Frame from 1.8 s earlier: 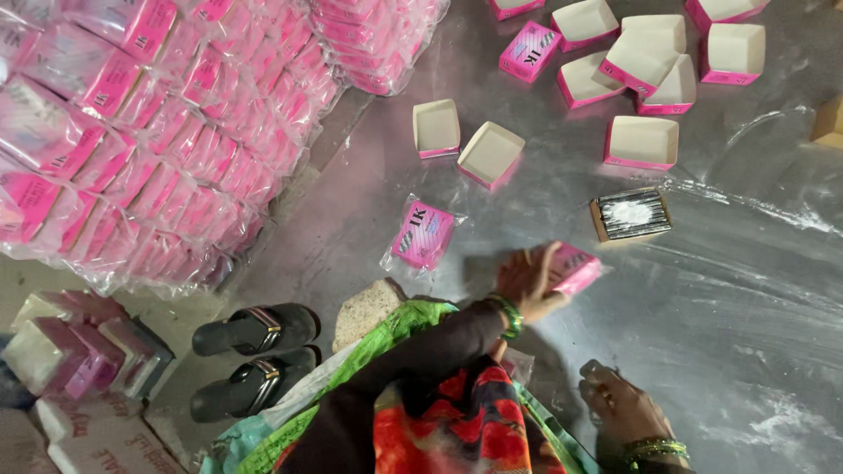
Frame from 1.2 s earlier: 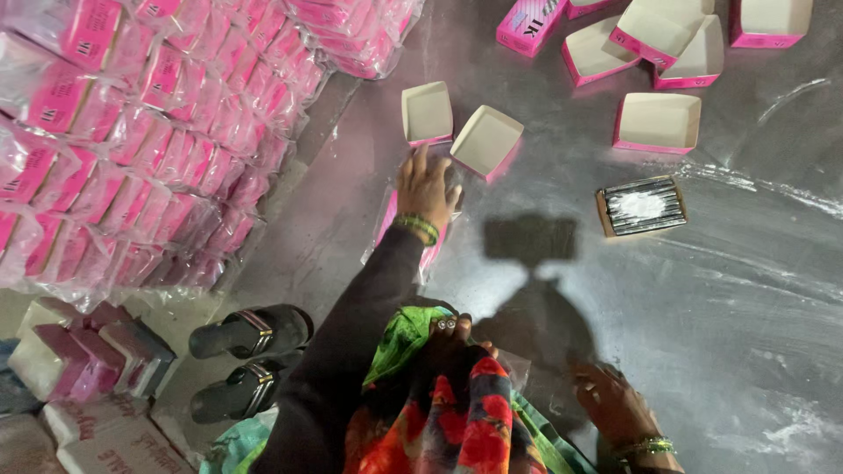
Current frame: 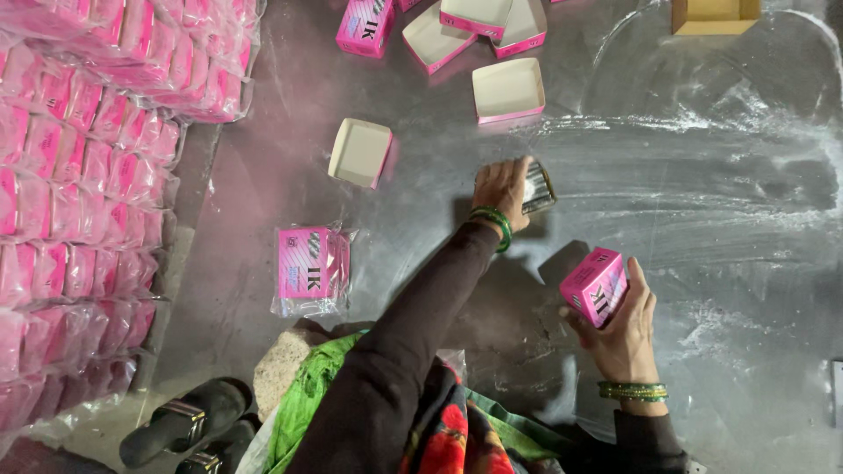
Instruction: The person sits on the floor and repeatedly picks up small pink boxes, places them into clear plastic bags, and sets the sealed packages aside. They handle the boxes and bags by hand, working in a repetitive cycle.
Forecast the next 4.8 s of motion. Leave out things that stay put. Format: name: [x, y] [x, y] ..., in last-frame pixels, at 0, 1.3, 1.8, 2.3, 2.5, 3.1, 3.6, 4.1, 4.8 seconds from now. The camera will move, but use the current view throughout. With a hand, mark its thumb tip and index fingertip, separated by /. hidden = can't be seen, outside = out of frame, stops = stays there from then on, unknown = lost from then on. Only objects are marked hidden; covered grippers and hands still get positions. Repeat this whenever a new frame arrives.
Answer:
pink IK box lid: [595, 286] [516, 286] stops
clear plastic bag: hidden hidden hidden [595, 362] [541, 330] [535, 347] [529, 352] stops
left hand: [523, 216]/[530, 159] [500, 290]/[495, 266] [490, 304]/[492, 277] [547, 381]/[552, 350] [518, 317]/[533, 311] [508, 338]/[518, 334] [499, 327]/[511, 325] [478, 334]/[502, 316] [510, 321]/[501, 286]
right hand: [559, 315]/[639, 261] [491, 287]/[501, 251] [643, 429]/[648, 398] [607, 373]/[612, 366] [507, 380]/[509, 372] [558, 321]/[562, 300] [567, 331]/[541, 320] [540, 344]/[533, 329] [541, 336]/[558, 332]

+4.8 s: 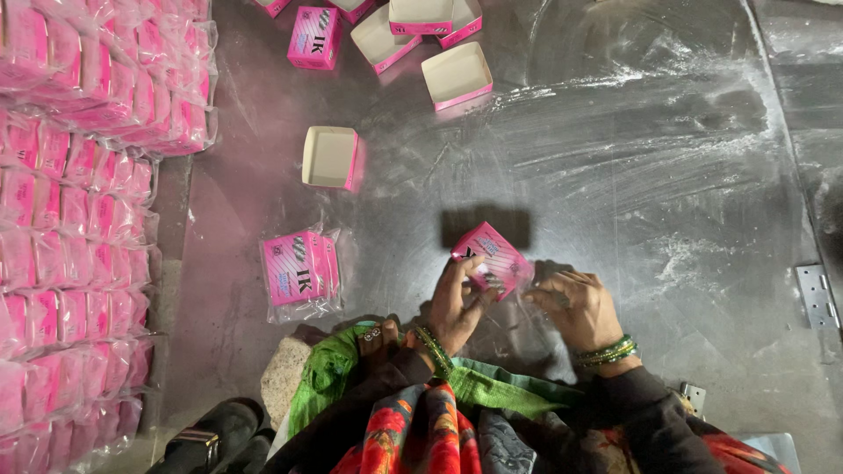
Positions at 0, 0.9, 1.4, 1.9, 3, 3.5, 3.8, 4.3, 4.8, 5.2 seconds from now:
pink IK box lid: [491, 259] [491, 259] [483, 247] [485, 255] [485, 255] [493, 260] [502, 289] [496, 294] [504, 297] [509, 295]
clear plastic bag: [516, 313] [532, 332] [498, 339] [495, 317] [505, 245] [524, 246] [539, 308] [526, 313] [530, 298] [534, 300]
left hand: [496, 290]/[482, 260] [522, 317]/[516, 295] [480, 322]/[481, 321] [482, 306]/[483, 308] [464, 238]/[467, 232] [480, 228]/[476, 234] [490, 272]/[489, 271] [482, 282]/[482, 280] [482, 290]/[483, 288] [487, 287]/[486, 287]
right hand: [528, 299]/[543, 293] [532, 312]/[541, 304] [483, 276]/[497, 224] [503, 307]/[499, 283] [552, 225]/[541, 229] [551, 230]/[545, 225] [575, 290]/[569, 282] [550, 298]/[550, 288] [552, 300]/[545, 294] [544, 309]/[548, 287]

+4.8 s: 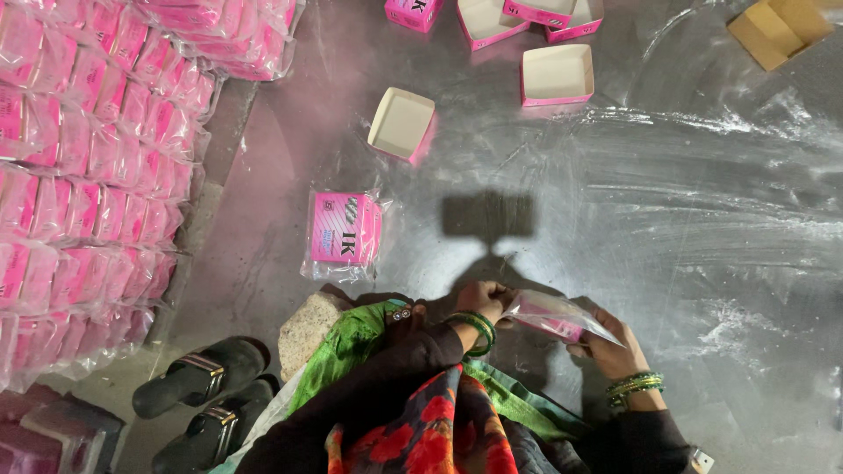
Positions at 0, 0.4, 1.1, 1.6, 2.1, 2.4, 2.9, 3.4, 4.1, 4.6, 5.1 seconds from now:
pink IK box lid: [548, 317] [549, 314] [561, 285] [557, 272] [607, 257] [560, 271] [555, 277] [553, 281] [551, 276] [563, 265] [408, 203]
clear plastic bag: [556, 319] [557, 321] [563, 286] [557, 268] [604, 253] [559, 265] [555, 271] [551, 277] [550, 273] [564, 264] [410, 201]
left hand: [509, 297]/[511, 295] [515, 296]/[513, 295] [516, 282]/[515, 277] [506, 292]/[508, 283] [571, 233]/[560, 234] [521, 277]/[510, 276] [552, 304]/[553, 251] [518, 299]/[555, 270] [501, 282]/[502, 272] [564, 300]/[578, 249] [430, 235]/[393, 178]
right hand: [579, 327]/[572, 319] [564, 332]/[573, 311] [569, 313]/[572, 316] [569, 317]/[570, 310] [642, 269]/[644, 276] [558, 314]/[566, 319] [553, 344]/[553, 333] [538, 325]/[545, 335] [527, 340]/[539, 347] [570, 334]/[575, 327] [587, 329]/[582, 320]

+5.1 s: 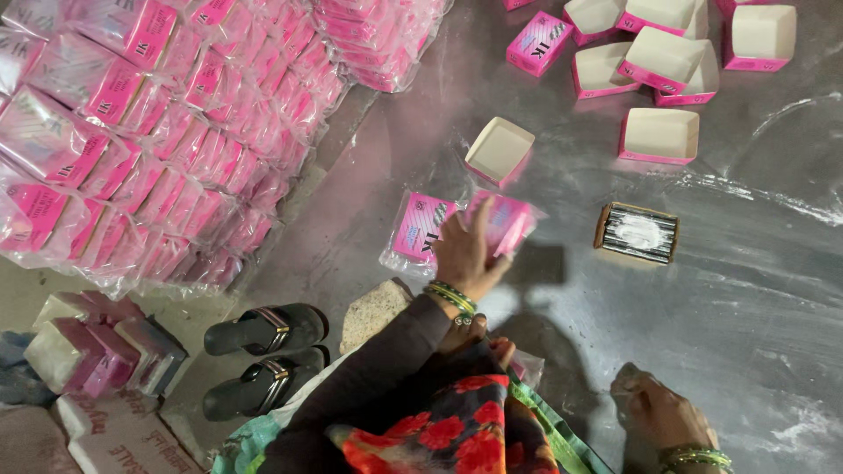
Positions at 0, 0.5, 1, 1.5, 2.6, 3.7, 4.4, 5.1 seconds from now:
pink IK box lid: [499, 224] [439, 221] [426, 229] stops
pink IK box lid: [501, 151] [501, 151] [533, 264] [591, 375] outside [610, 338] [614, 346] [610, 348]
cardboard tray of staples: [637, 233] [637, 233] [637, 233] [637, 233] [643, 249] [590, 317] [599, 327] hidden
clear plastic bag: [499, 224] [438, 221] [427, 233] stops
left hand: [504, 261]/[484, 200] [463, 255]/[436, 205] [523, 298]/[532, 237] [592, 368]/[586, 349] [625, 259]/[652, 224] [593, 310]/[597, 318] [591, 315]/[602, 329] [596, 323]/[600, 336]
right hand: [640, 400]/[634, 389] [544, 250]/[538, 228] [550, 305]/[549, 287] [568, 407]/[630, 353] [777, 435]/outside [585, 360]/[641, 324] [586, 358]/[618, 333] [580, 361]/[607, 333]

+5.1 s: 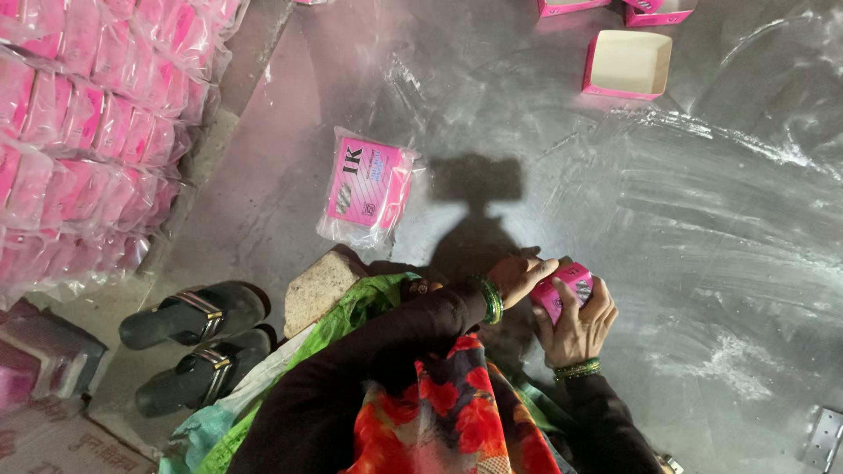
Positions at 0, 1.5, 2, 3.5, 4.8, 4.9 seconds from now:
pink IK box lid: [562, 290] [557, 285] [538, 270] [568, 280] stops
clear plastic bag: hidden outside outside [584, 337] [577, 319] [580, 324]
left hand: [549, 264]/[552, 273] [526, 283]/[535, 259] [511, 268]/[513, 246] [556, 304]/[570, 300] [547, 282]/[561, 235] [550, 284]/[564, 236]
right hand: [534, 305]/[561, 276] outside outside [600, 310]/[601, 286] [616, 312]/[632, 290] [621, 311]/[638, 281]

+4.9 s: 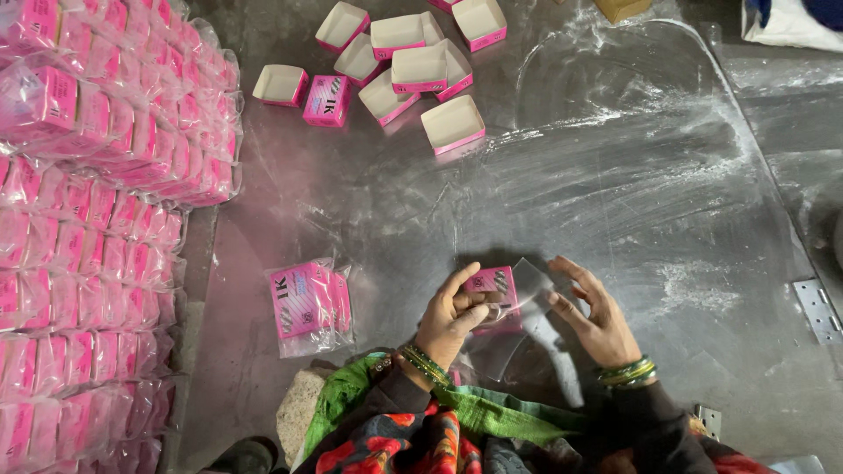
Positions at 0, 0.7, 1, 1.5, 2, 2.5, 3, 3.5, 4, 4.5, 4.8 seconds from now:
pink IK box lid: [491, 298] [491, 298] [491, 298] [491, 298] [491, 298] [491, 298] [493, 305] [501, 344] [509, 348] [503, 310] [502, 310]
clear plastic bag: [529, 329] [532, 341] [533, 355] [524, 366] [530, 362] [516, 290] [519, 290] [517, 358] [518, 368] [519, 295] [520, 293]
left hand: [483, 309]/[477, 266] [501, 313]/[500, 280] [521, 331]/[524, 308] [514, 344]/[500, 332] [494, 340]/[501, 346] [488, 267]/[488, 271] [486, 267]/[479, 267] [490, 326]/[487, 329] [481, 338]/[481, 327] [482, 322]/[481, 320] [485, 333]/[483, 327]
right hand: [549, 301]/[549, 269] [527, 318]/[537, 311] [525, 336]/[531, 327] [524, 337]/[528, 332] [579, 296]/[559, 317] [548, 267]/[541, 272] [548, 271]/[542, 266] [562, 358]/[557, 353] [547, 358]/[546, 342] [548, 329]/[547, 324] [548, 334]/[548, 327]

